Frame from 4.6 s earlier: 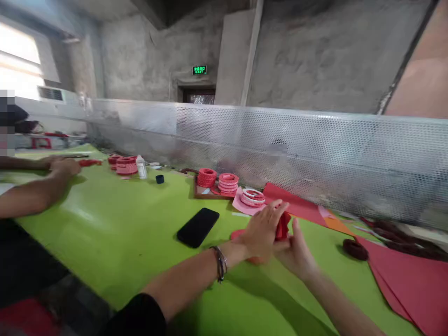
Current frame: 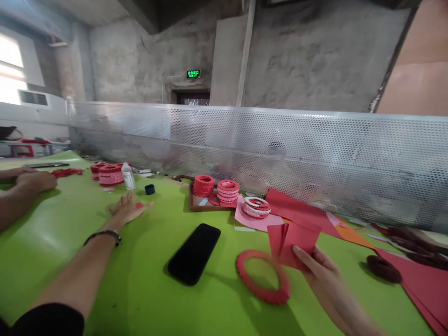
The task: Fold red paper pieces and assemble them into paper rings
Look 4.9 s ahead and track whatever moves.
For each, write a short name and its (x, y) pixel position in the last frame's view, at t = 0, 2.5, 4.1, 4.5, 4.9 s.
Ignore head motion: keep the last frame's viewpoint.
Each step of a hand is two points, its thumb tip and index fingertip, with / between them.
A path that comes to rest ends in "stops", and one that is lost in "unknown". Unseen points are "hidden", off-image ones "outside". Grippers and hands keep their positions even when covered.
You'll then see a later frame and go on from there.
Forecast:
stack of small red paper pieces: (294, 245) (272, 269) hidden (229, 182) hidden
left hand: (149, 197)/(142, 189) (281, 274)/(285, 276) unknown
right hand: (294, 247)/(291, 240) (271, 277)/(263, 259) (289, 276)/(282, 281) (287, 283)/(284, 291) (285, 289)/(283, 299)

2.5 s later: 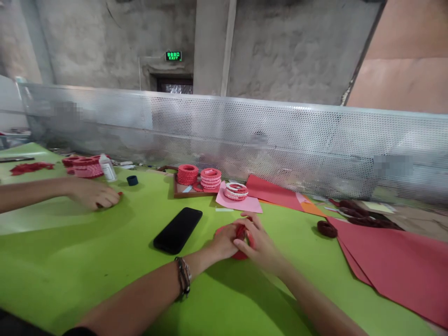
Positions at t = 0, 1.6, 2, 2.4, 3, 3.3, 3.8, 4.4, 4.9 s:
red folded paper ring: (234, 242) (234, 242) (234, 242) (234, 242) (238, 247) (241, 246) (240, 234) stops
stack of small red paper pieces: (241, 234) hidden (211, 170) hidden hidden hidden hidden hidden hidden
right hand: (238, 239)/(233, 227) (253, 237)/(248, 242) (252, 242)/(249, 249) (250, 247)/(248, 254) (250, 280)/(240, 231) (251, 267)/(240, 231) (248, 250)/(241, 231) (246, 251)/(244, 247) (246, 255)/(241, 245)

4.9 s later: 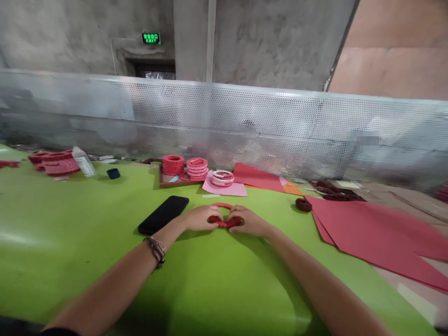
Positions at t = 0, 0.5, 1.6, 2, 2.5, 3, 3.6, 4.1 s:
left hand: (218, 226)/(222, 225) (222, 228)/(222, 226) (214, 225)/(218, 225) (221, 229)/(222, 227) (210, 225)/(217, 224) (223, 206)/(225, 201) (223, 202)/(225, 192) (221, 205)/(227, 196)
right hand: (230, 231)/(226, 223) (229, 228)/(226, 226) (230, 231)/(225, 220) (230, 227)/(226, 224) (233, 228)/(228, 223) (234, 201)/(229, 203) (232, 205)/(227, 196) (229, 206)/(225, 200)

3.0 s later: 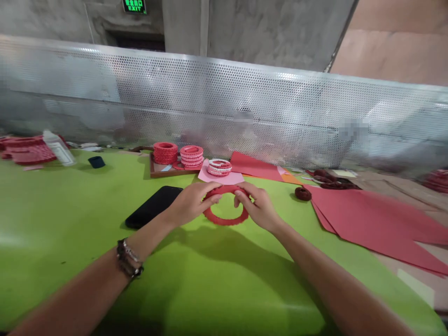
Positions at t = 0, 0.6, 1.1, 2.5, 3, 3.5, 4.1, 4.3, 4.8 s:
red folded paper ring: (226, 205) (223, 211) (221, 213) (224, 223) (226, 223) (223, 220) (223, 221) (224, 214) (221, 197)
left hand: (222, 198)/(224, 192) (222, 193)/(224, 182) (219, 196)/(226, 186) (222, 237)/(219, 196) (224, 248)/(229, 208) (215, 251)/(222, 204) (222, 245)/(226, 201) (221, 237)/(229, 191) (220, 227)/(218, 171)
right hand: (235, 192)/(228, 195) (232, 196)/(226, 186) (228, 198)/(224, 190) (237, 221)/(235, 199) (231, 241)/(218, 210) (233, 236)/(220, 206) (233, 241)/(220, 207) (231, 231)/(224, 190) (225, 222)/(223, 183)

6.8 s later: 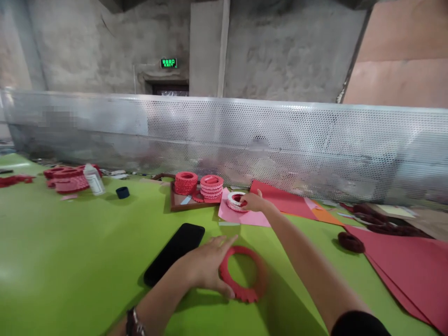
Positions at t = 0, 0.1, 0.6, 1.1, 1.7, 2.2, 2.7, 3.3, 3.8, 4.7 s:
red folded paper ring: (243, 273) (242, 269) (243, 265) (243, 265) (242, 269) (243, 266) (244, 270) (247, 260) (248, 260) (248, 251)
white and red paper ring: (238, 199) (238, 199) (239, 197) (239, 194) (242, 258) (261, 239) (285, 248) (283, 243) (282, 241) (287, 237)
left hand: (234, 304)/(236, 237) (231, 294)/(232, 237) (225, 286)/(229, 238) (222, 280)/(226, 235) (228, 287)/(233, 237) (227, 288)/(235, 250) (221, 283)/(234, 236) (228, 282)/(242, 228) (235, 285)/(243, 229) (233, 278)/(237, 220)

